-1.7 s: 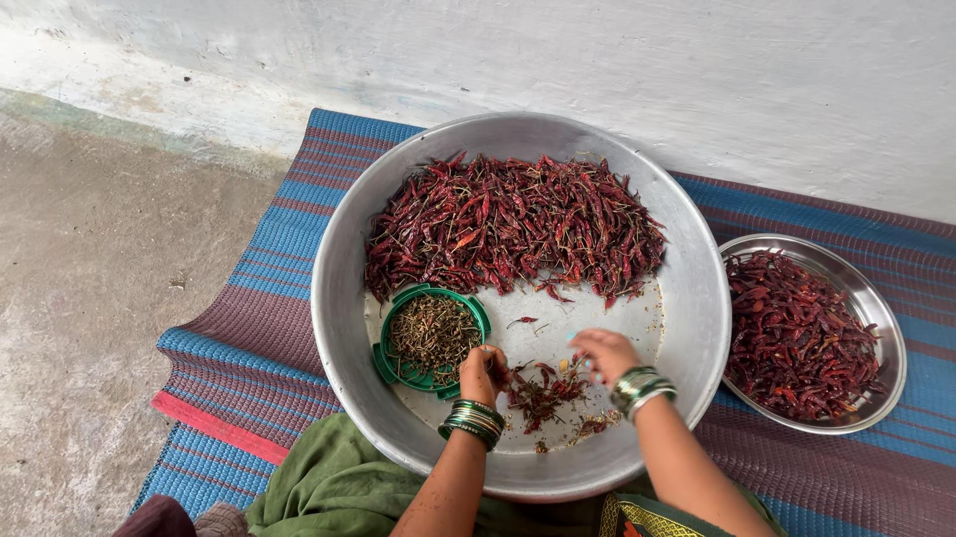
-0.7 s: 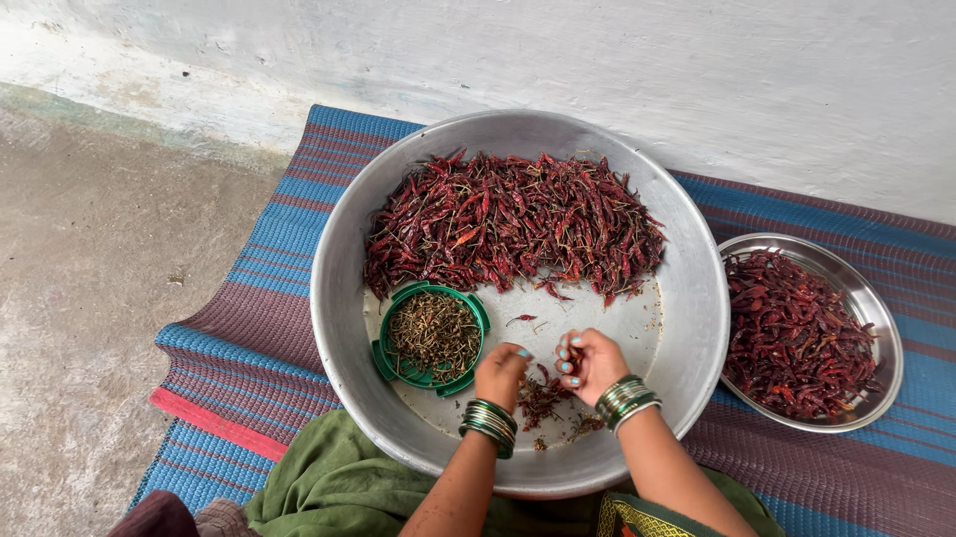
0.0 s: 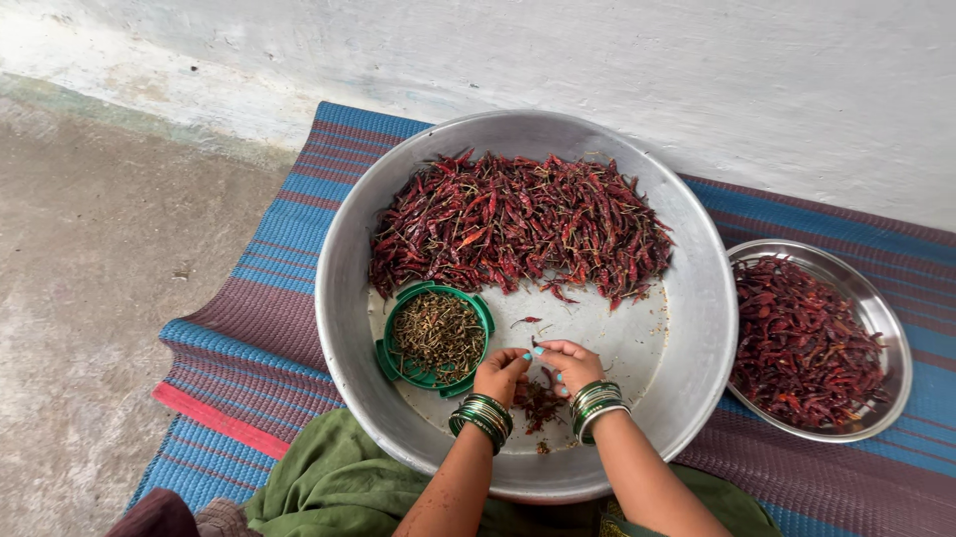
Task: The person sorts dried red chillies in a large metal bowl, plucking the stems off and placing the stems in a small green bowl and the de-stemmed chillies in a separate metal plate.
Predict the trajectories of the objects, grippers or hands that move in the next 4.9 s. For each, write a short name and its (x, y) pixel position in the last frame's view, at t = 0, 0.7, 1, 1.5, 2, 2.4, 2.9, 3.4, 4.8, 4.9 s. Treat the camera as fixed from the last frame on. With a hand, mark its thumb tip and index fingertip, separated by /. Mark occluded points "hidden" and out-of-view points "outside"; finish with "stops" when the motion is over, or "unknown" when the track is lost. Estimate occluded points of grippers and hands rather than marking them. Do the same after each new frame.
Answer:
small bunch of dried red chillies: (544, 358) (560, 363) (554, 355) (766, 314) hidden hidden hidden hidden hidden hidden
dried red chilli: hidden hidden hidden hidden hidden hidden hidden (712, 257) (597, 318) (597, 317)
left hand: (523, 355)/(524, 354) (532, 359)/(534, 368) (532, 342)/(532, 349) (467, 316)/(475, 315) (435, 306)/(438, 296) (503, 340)/(509, 325) (576, 365)/(584, 349) (602, 340)/(604, 325) (575, 306)/(580, 321) (566, 313)/(567, 303)
right hand: (542, 352)/(539, 346) (544, 368)/(543, 363) (548, 348)/(547, 338) (791, 298)/(787, 292) (820, 278)/(822, 266) (615, 325)/(613, 315) (789, 298)/(777, 279) (721, 274)/(708, 267) (615, 322)/(600, 314) (607, 335)/(593, 312)

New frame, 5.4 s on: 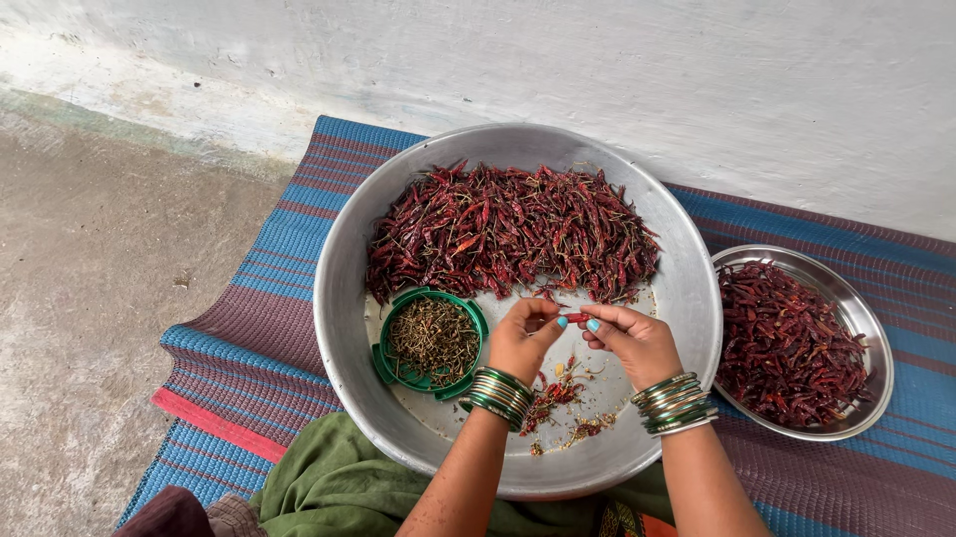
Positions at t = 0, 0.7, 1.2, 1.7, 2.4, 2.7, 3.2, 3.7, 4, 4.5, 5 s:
dried red chilli: (577, 318) (581, 318) (578, 327) (582, 327) (583, 340) (585, 346) (577, 333) hidden hidden hidden hidden
left hand: (562, 319)/(550, 312) (574, 324)/(571, 317) (571, 331)/(568, 326) (566, 328)/(564, 322) (566, 340)/(579, 330) (569, 347)/(581, 331) (566, 337)/(570, 325) (543, 331)/(550, 332) (554, 332)/(562, 332) (559, 340)/(567, 322) (560, 337)/(567, 318)
right hand: (595, 323)/(585, 308) (592, 322)/(592, 309) (584, 332)/(586, 324) (600, 329)/(582, 322) (595, 334)/(577, 336) (587, 331)/(577, 344) (592, 335)/(577, 330) (571, 347)/(560, 342) (576, 322)/(563, 314) (579, 314)/(555, 318) (584, 309)/(573, 315)

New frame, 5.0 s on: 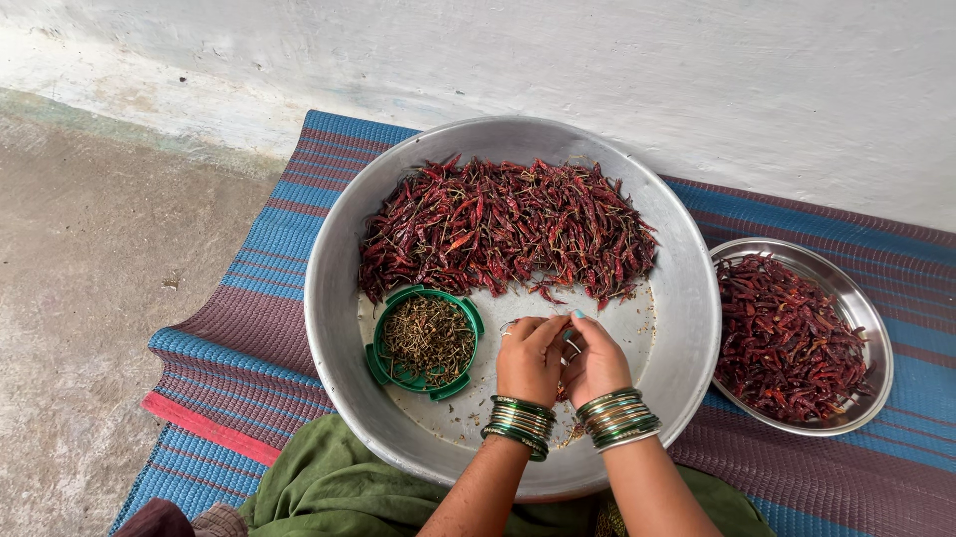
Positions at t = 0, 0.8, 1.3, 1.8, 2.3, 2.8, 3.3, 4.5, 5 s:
dried red chilli: hidden (572, 322) (572, 331) (568, 326) (564, 325) (572, 328) (571, 332) (528, 309) hidden
left hand: (556, 337)/(563, 318) (562, 323)/(563, 334) (569, 330)/(573, 337) (554, 330)/(555, 332) (553, 326)/(551, 321) (559, 328)/(560, 326) (561, 333)/(566, 339) (513, 317)/(516, 297) (518, 394)/(510, 360)
right hand: (580, 308)/(569, 314) (585, 315)/(552, 316) (583, 314)/(570, 322) (579, 328)/(570, 317) (568, 327)/(570, 318) (588, 325)/(578, 322) (581, 329)/(574, 323) (549, 317)/(528, 321) (817, 312)/(821, 310)

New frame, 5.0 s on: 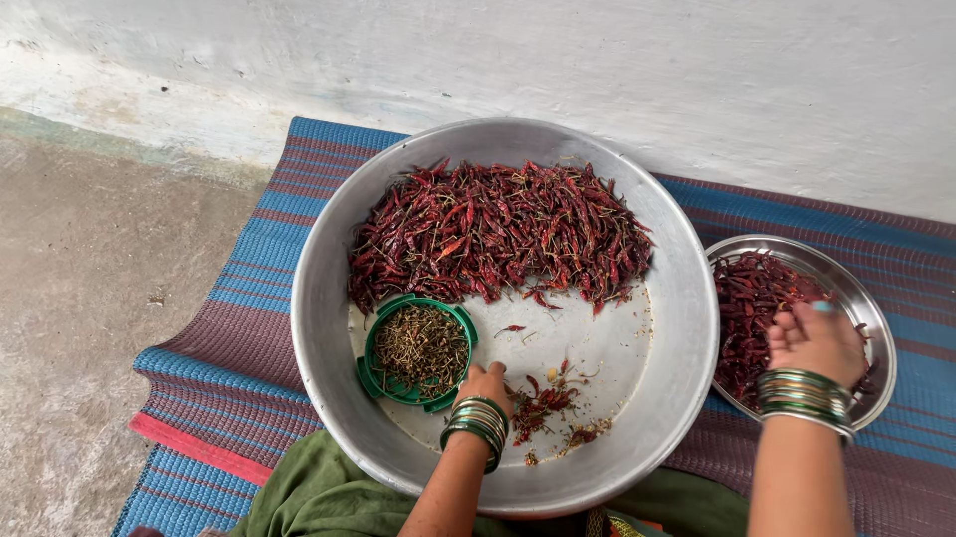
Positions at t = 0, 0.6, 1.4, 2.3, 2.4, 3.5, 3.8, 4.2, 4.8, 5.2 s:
dried red chilli piece: hidden (545, 386) (545, 386) (551, 379) (549, 377) (546, 380) (555, 375) (617, 353) (640, 348) (581, 354)
left hand: (511, 400)/(501, 365) (535, 391)/(536, 378) (541, 385)/(541, 374) (540, 382)/(547, 383) (537, 380)/(544, 381) (543, 383)/(545, 380) (548, 377)/(553, 377) (528, 337)/(531, 341) (452, 352)/(440, 324) (570, 352)/(574, 354)
right hand: (808, 305)/(812, 304) (555, 403)/(547, 371) (554, 398)/(551, 382) (563, 375)/(551, 370) (566, 372)/(556, 367) (556, 382)/(552, 377) (567, 371)/(561, 368) (621, 345)/(617, 338) (640, 337)/(636, 333) (589, 354)/(583, 344)

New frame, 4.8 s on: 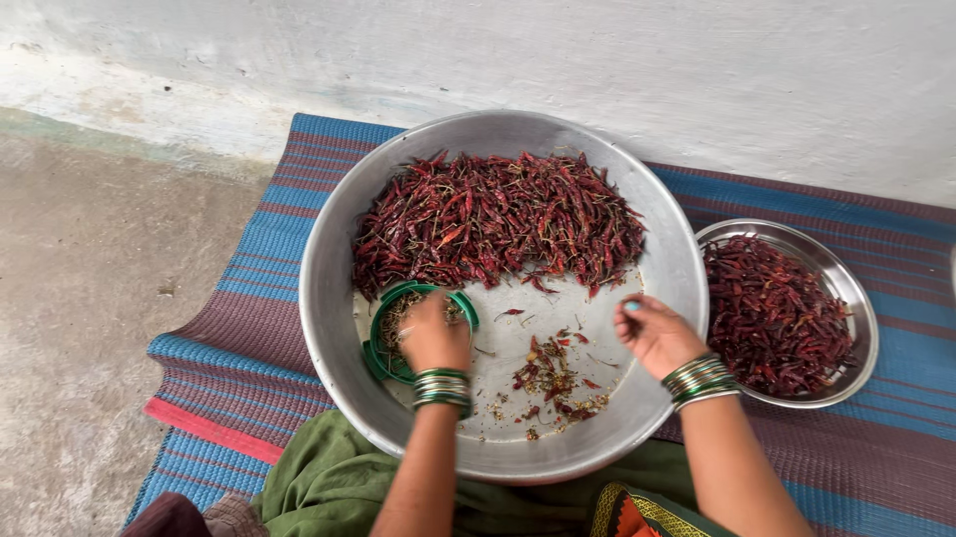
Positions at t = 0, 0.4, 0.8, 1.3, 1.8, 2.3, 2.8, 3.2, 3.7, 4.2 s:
dried red chilli piece: (632, 319) (577, 324) (577, 335) (573, 329) (684, 303) hidden hidden hidden hidden hidden
left hand: (455, 325)/(443, 299) (566, 322)/(570, 325) (564, 332)/(563, 339) (557, 325)/(565, 331) (524, 329)/(520, 320) (427, 320)/(408, 302) (525, 361)/(524, 347) (520, 364)/(523, 351) (490, 357)/(500, 356) (513, 374)/(508, 364)
right hand: (632, 308)/(628, 305) (584, 324)/(578, 315) (585, 337)/(577, 330) (589, 333)/(580, 324) (691, 286)/(691, 283) (710, 282)/(716, 269) (581, 339)/(580, 333) (589, 339)/(588, 322) (588, 328)/(577, 317) (566, 349)/(565, 345)

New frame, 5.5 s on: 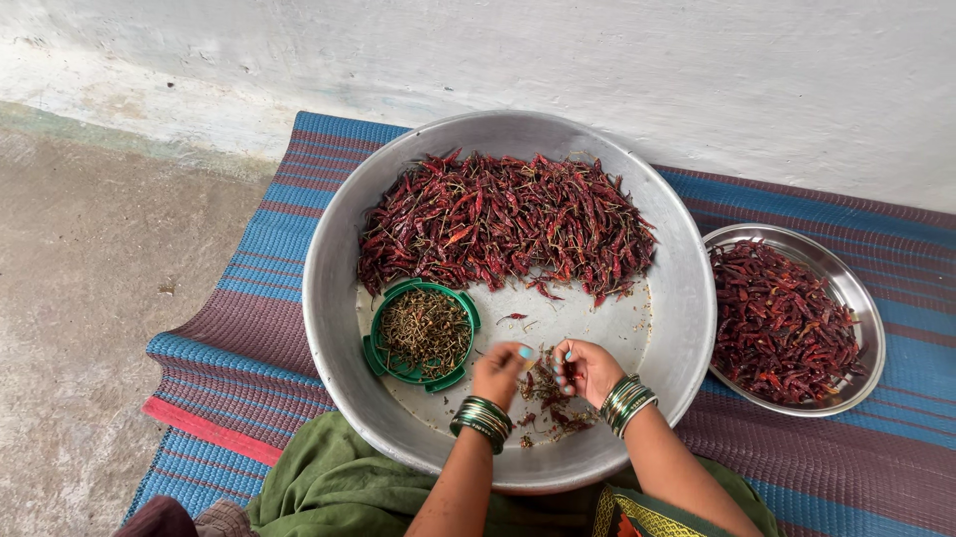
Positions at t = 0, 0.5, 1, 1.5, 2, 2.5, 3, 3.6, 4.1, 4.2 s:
handful of red chilli bits: (569, 367) (580, 356) (590, 346) (561, 360) (578, 358) (566, 362) (557, 369) (561, 369) (585, 354) (580, 358)
left hand: (526, 353)/(525, 351) (474, 345)/(470, 331) (509, 390)/(502, 384) (501, 401)/(484, 385) (522, 354)/(518, 362) (519, 353)/(525, 353) (543, 370)/(542, 369) (547, 368)/(544, 369) (503, 341)/(503, 345) (486, 344)/(481, 347)
right hand: (567, 352)/(563, 362) (542, 383)/(530, 374) (597, 336)/(601, 335) (557, 366)/(562, 361) (573, 343)/(572, 341) (561, 346)/(553, 341) (553, 356)/(547, 355) (556, 355)/(550, 355) (589, 338)/(582, 335) (567, 348)/(562, 345)

